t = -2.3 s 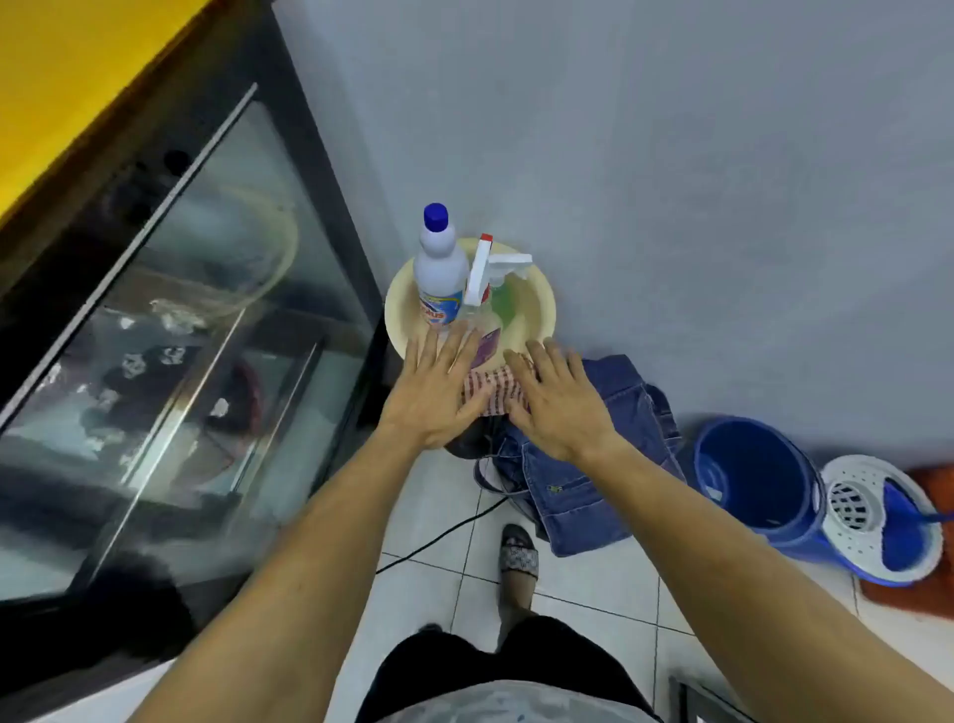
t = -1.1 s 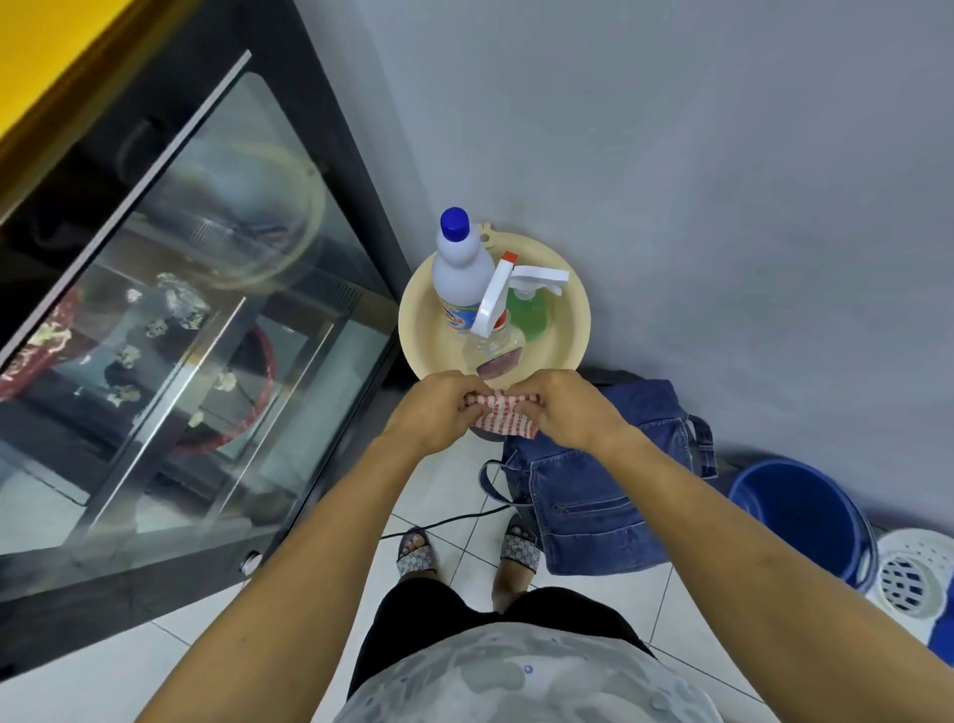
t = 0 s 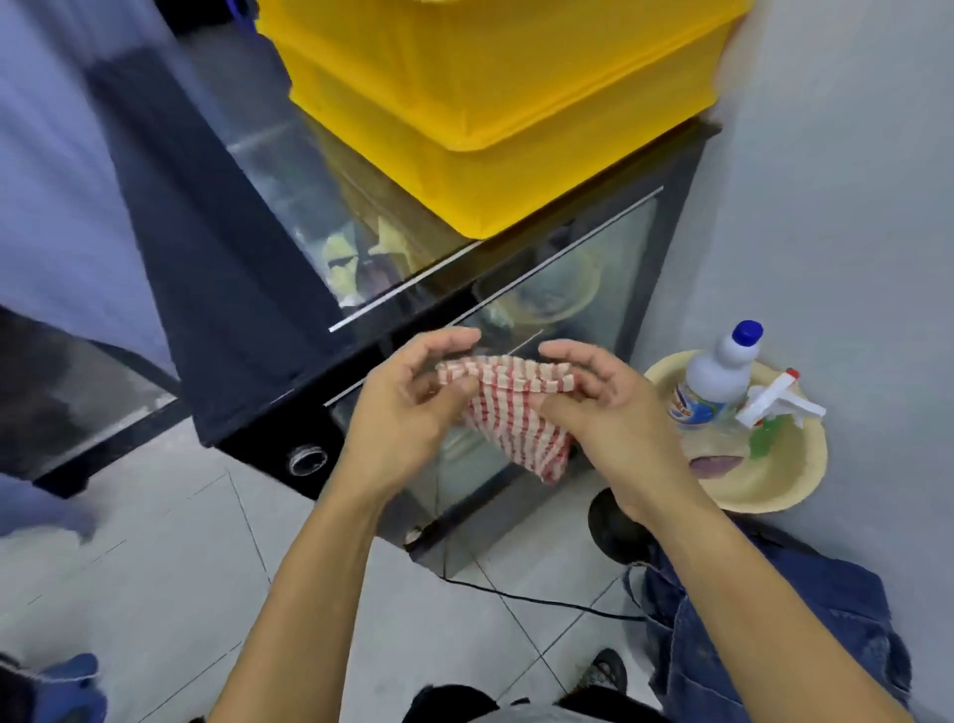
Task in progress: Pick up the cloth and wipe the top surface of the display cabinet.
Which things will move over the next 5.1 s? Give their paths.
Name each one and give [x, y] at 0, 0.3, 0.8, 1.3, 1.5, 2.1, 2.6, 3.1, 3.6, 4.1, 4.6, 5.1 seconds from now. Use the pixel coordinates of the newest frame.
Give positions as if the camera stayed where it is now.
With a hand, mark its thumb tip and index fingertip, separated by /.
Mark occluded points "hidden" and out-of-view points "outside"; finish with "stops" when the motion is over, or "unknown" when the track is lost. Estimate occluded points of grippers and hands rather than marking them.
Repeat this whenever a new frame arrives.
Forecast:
red and white checkered cloth: [513, 411] [219, 374] [278, 316] [332, 291] [275, 282] [238, 310] [315, 264] [313, 305] [367, 289] [310, 294] [302, 278] [314, 256]
left hand: [474, 383]/[482, 342] [175, 267]/[165, 192] [274, 210]/[282, 170] [316, 188]/[338, 175] [342, 191]/[377, 181] [321, 181]/[368, 174] [306, 158]/[370, 167] [332, 187]/[371, 170] [334, 192]/[372, 163] [334, 193]/[374, 162] [333, 182]/[374, 166] [323, 174]/[369, 172]
right hand: [535, 401]/[538, 359] [266, 304]/[286, 267] [297, 236]/[360, 175] [308, 246]/[360, 212] [255, 244]/[307, 213] [235, 268]/[293, 238] [302, 224]/[359, 203] [312, 248]/[365, 223] [365, 239]/[424, 220] [313, 245]/[363, 220] [300, 228]/[356, 206] [309, 209]/[360, 186]

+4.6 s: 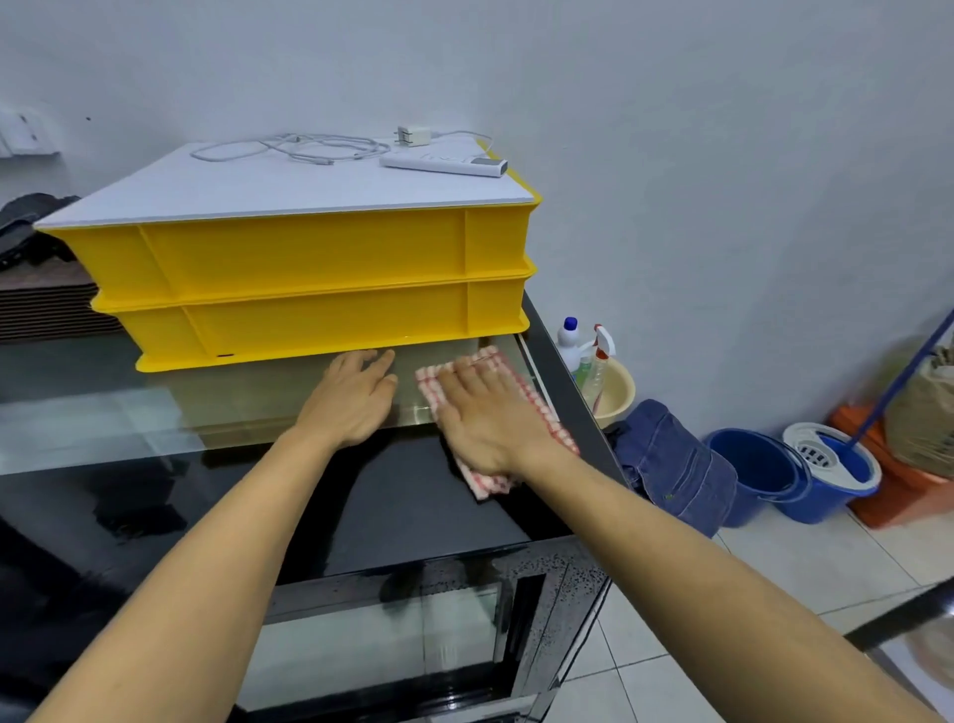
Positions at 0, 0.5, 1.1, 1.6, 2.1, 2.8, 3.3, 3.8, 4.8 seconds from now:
red and white checkered cloth: [493, 420] [469, 408] [460, 437] [454, 466] [472, 472] [550, 471] [478, 478] [435, 446] [534, 383]
left hand: [388, 370]/[387, 348] [376, 370]/[384, 355] [375, 372]/[380, 351] [382, 368]/[383, 349] [377, 379]/[382, 351] [383, 379]/[383, 353] [357, 377]/[362, 355] [344, 375]/[354, 353] [356, 380]/[353, 354]
right hand: [446, 397]/[451, 361] [424, 387]/[426, 354] [411, 419]/[406, 378] [402, 444]/[389, 399] [419, 449]/[409, 403] [499, 450]/[483, 402] [420, 462]/[408, 414] [380, 423]/[381, 382] [493, 358]/[504, 332]

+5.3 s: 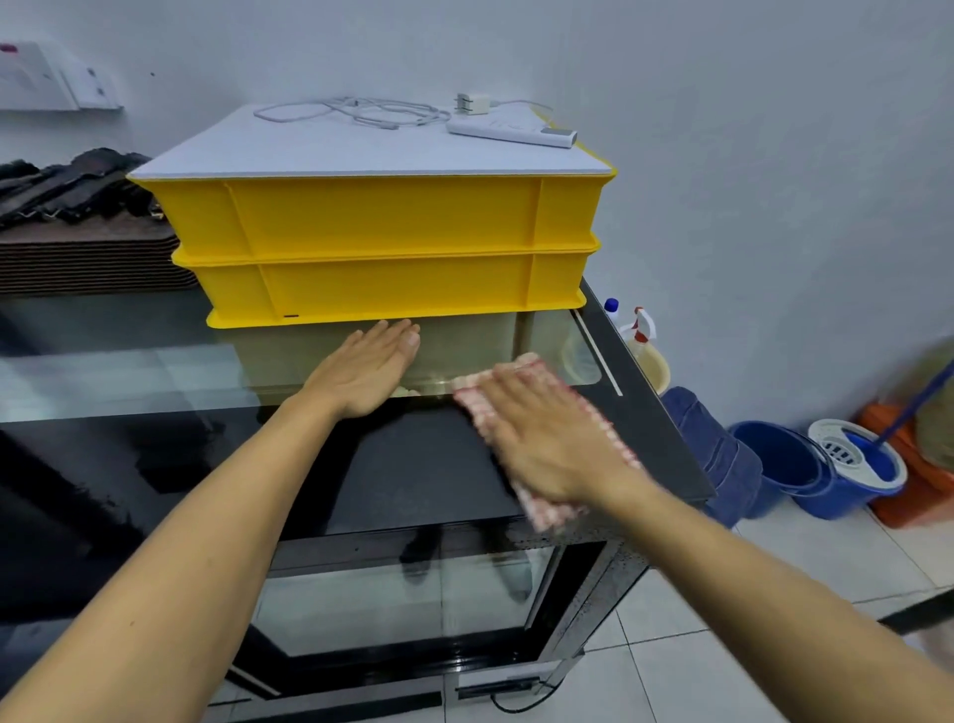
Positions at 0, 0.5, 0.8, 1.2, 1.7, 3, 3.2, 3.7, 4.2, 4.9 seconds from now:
red and white checkered cloth: [546, 438] [517, 428] [570, 375] [615, 403] [621, 442] [578, 394] [509, 369] [552, 369] [580, 400] [558, 379]
left hand: [413, 338]/[412, 321] [424, 349]/[413, 324] [421, 361]/[408, 328] [413, 358]/[407, 327] [411, 354]/[406, 330] [361, 354]/[375, 330] [356, 349]/[373, 327] [343, 348]/[354, 322] stops
right hand: [496, 407]/[490, 364] [461, 401]/[465, 361] [523, 348]/[535, 321] [571, 378]/[565, 341] [565, 411]/[555, 369] [528, 361]/[525, 332] [461, 334]/[472, 312] [511, 338]/[527, 314] [532, 367]/[531, 338] [520, 344]/[546, 333]

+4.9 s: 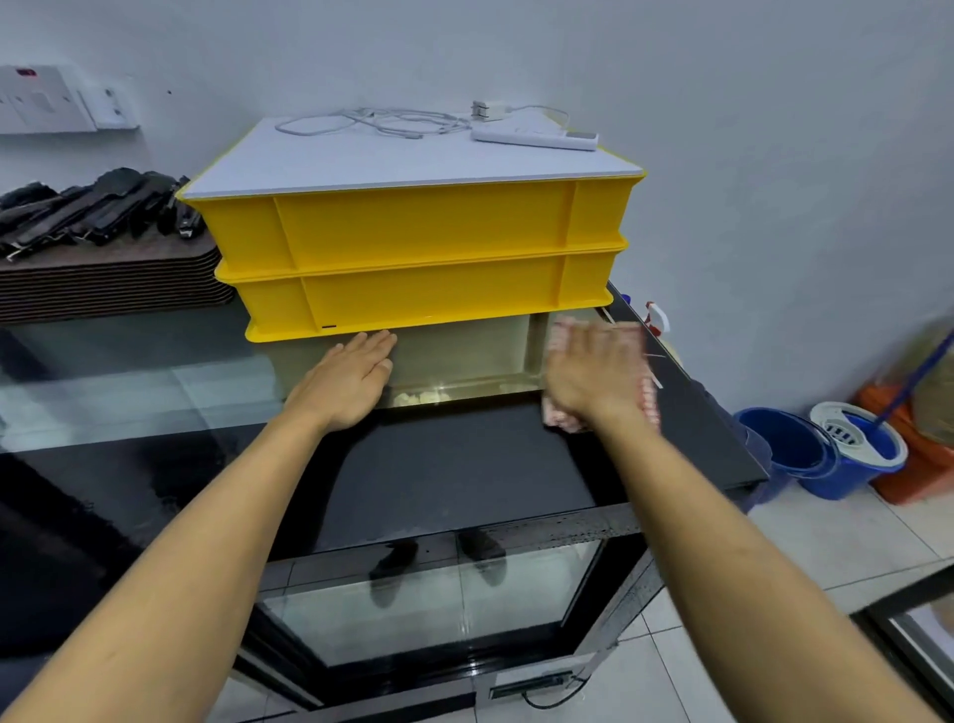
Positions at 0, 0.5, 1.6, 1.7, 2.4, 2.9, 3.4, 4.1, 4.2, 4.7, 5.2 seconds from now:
red and white checkered cloth: [599, 376] [651, 393] [679, 435] [681, 431] [574, 449] [487, 397] [543, 365] [581, 362] [504, 388] [595, 396] [687, 426]
left hand: [383, 358]/[389, 331] [382, 358]/[389, 333] [394, 364]/[389, 335] [395, 365]/[391, 335] [398, 367]/[392, 334] [390, 354]/[389, 331] [400, 356]/[391, 330] stops
right hand: [562, 343]/[581, 331] [610, 356]/[630, 333] [630, 393]/[625, 364] [637, 388]/[646, 363] [524, 421]/[514, 380] [439, 376]/[442, 342] [507, 339]/[528, 314] [537, 330]/[553, 315] [458, 363]/[470, 336] [548, 367]/[562, 341] [650, 383]/[650, 360]

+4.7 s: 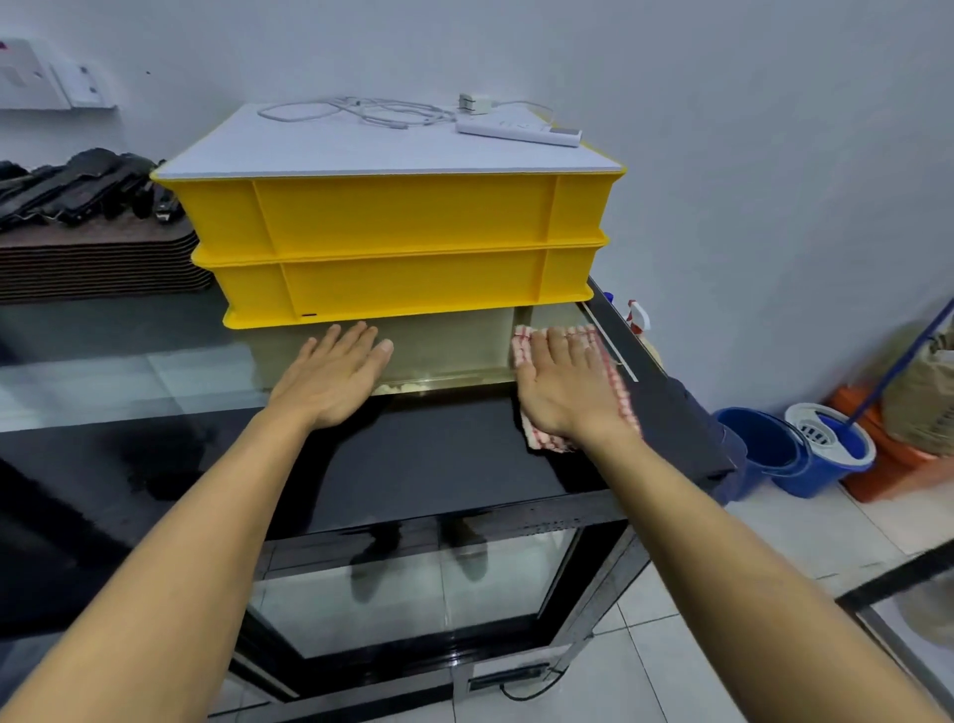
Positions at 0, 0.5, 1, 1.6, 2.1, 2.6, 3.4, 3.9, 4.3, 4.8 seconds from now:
red and white checkered cloth: [572, 388] [659, 418] [573, 456] [521, 454] [463, 437] [489, 358] [415, 420] [455, 385] [556, 432] [461, 473]
left hand: [384, 345]/[371, 323] [384, 346]/[370, 324] [380, 345]/[369, 325] [375, 352]/[370, 325] [354, 355]/[362, 328] [324, 354]/[332, 328] [315, 340]/[323, 325] stops
right hand: [526, 358]/[541, 334] [624, 375]/[626, 353] [521, 423]/[520, 382] [479, 432]/[462, 385] [412, 408]/[415, 366] [452, 331]/[478, 308] [358, 397]/[367, 356] [402, 363]/[414, 330] [501, 403]/[499, 362] [406, 452]/[395, 397]

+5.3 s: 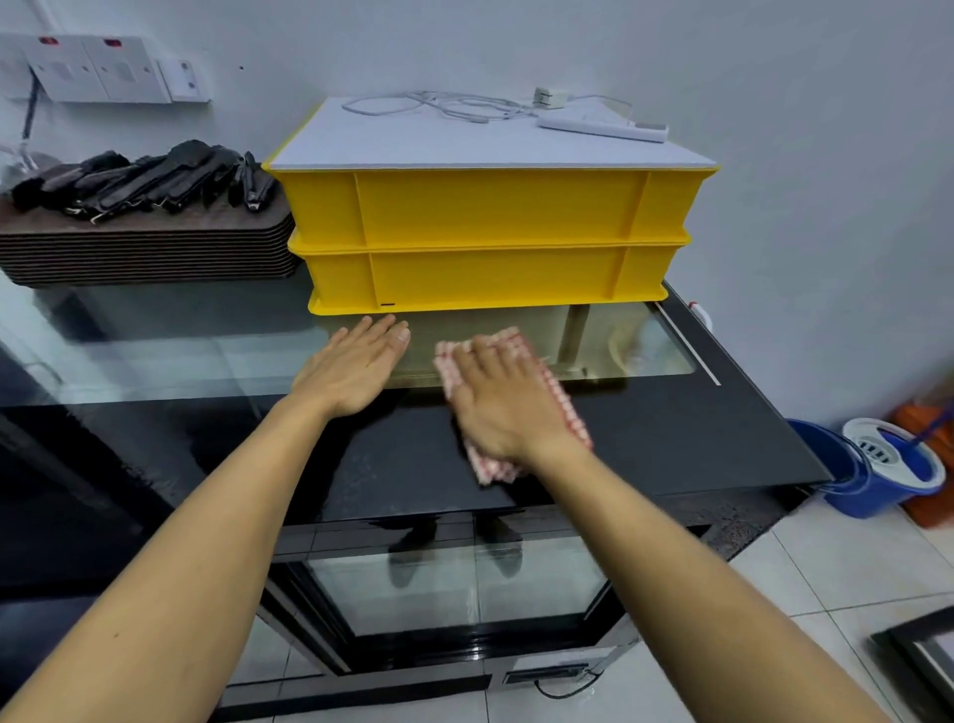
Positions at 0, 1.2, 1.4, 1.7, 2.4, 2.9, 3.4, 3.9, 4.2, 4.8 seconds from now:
red and white checkered cloth: [508, 404] [523, 367] [484, 439] [656, 413] [551, 356] [551, 366] [538, 393] [532, 422] [416, 408] [424, 411]
left hand: [403, 333]/[401, 317] [394, 324]/[395, 314] [394, 325]/[389, 317] [399, 340]/[391, 318] [392, 348]/[390, 318] [351, 345]/[365, 320] [349, 347]/[354, 318] [350, 347]/[353, 319] [344, 341]/[353, 318] [345, 333]/[347, 316]
right hand: [463, 373]/[469, 339] [472, 338]/[486, 311] [428, 415]/[426, 369] [604, 373]/[614, 342] [515, 324]/[545, 305] [503, 335]/[520, 308] [485, 362]/[497, 330] [472, 395]/[478, 357] [365, 380]/[383, 343] [369, 385]/[381, 346]

